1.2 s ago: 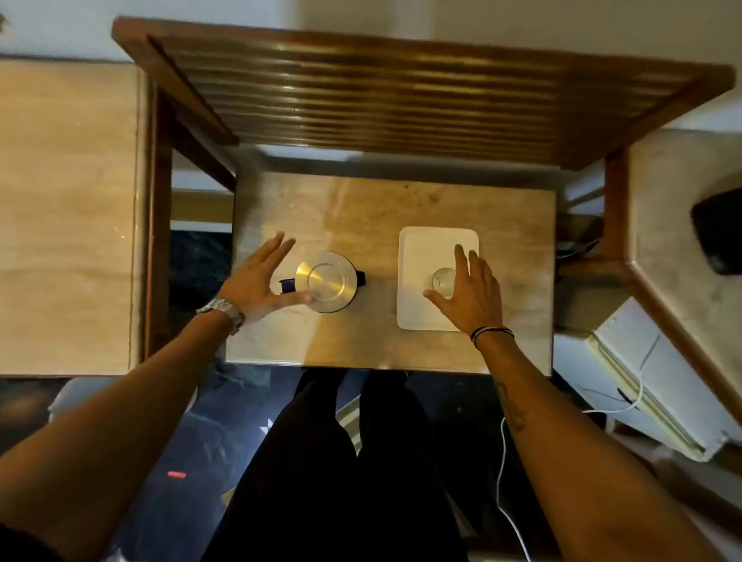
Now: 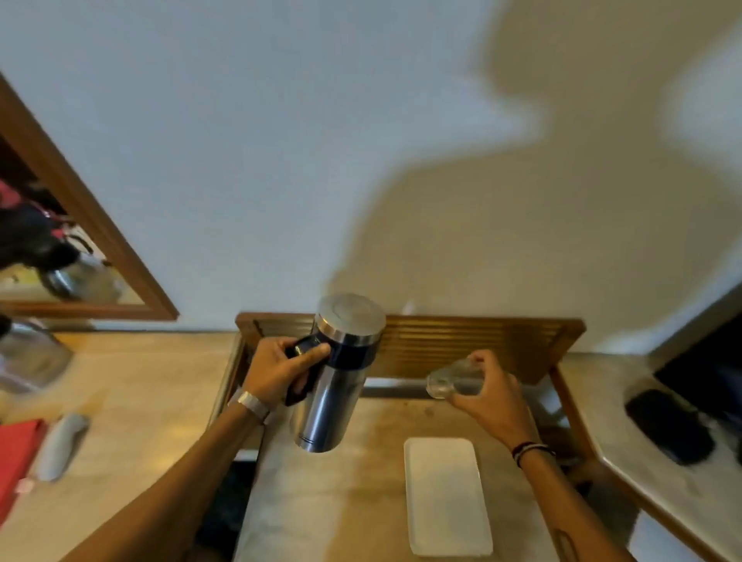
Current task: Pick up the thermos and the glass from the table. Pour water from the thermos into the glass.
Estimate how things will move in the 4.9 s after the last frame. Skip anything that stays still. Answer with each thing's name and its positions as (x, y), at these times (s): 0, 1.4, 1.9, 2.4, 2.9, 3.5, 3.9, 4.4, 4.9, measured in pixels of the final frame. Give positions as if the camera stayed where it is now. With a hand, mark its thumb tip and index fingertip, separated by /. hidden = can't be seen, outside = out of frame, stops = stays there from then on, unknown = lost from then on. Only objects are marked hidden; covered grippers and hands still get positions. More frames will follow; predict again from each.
steel thermos with blue handle: (336, 371) outside outside outside outside outside outside outside outside
clear drinking glass: (454, 379) (572, 35) (551, 55) (557, 52) (532, 63) (523, 75) (523, 80) (516, 82) (520, 66)
left hand: (328, 348)/(310, 375) outside outside outside outside outside outside outside outside
right hand: (442, 401)/(463, 366) outside (513, 9)/outside (519, 5)/outside (497, 10)/outside (487, 24)/outside (489, 41)/outside (479, 46)/outside (484, 25)/outside

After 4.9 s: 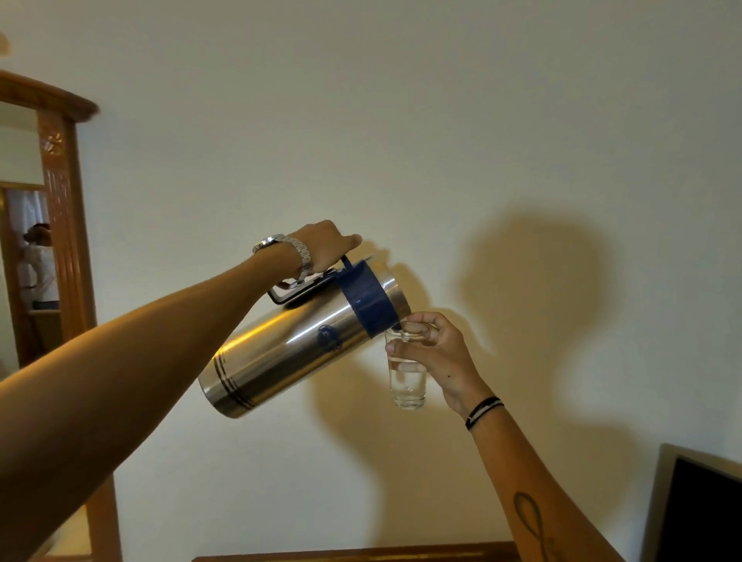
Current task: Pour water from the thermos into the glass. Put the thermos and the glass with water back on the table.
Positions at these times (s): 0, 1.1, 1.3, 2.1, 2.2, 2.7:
steel thermos with blue handle: (306, 338) (330, 373) (324, 403) outside outside outside
clear drinking glass: (407, 367) (424, 342) (420, 378) outside outside outside
left hand: (355, 233)/(329, 259) (271, 309)/(266, 329) (268, 353)/(265, 368) outside outside outside
right hand: (389, 351)/(407, 321) (410, 331)/(423, 302) (408, 372)/(424, 341) outside outside outside

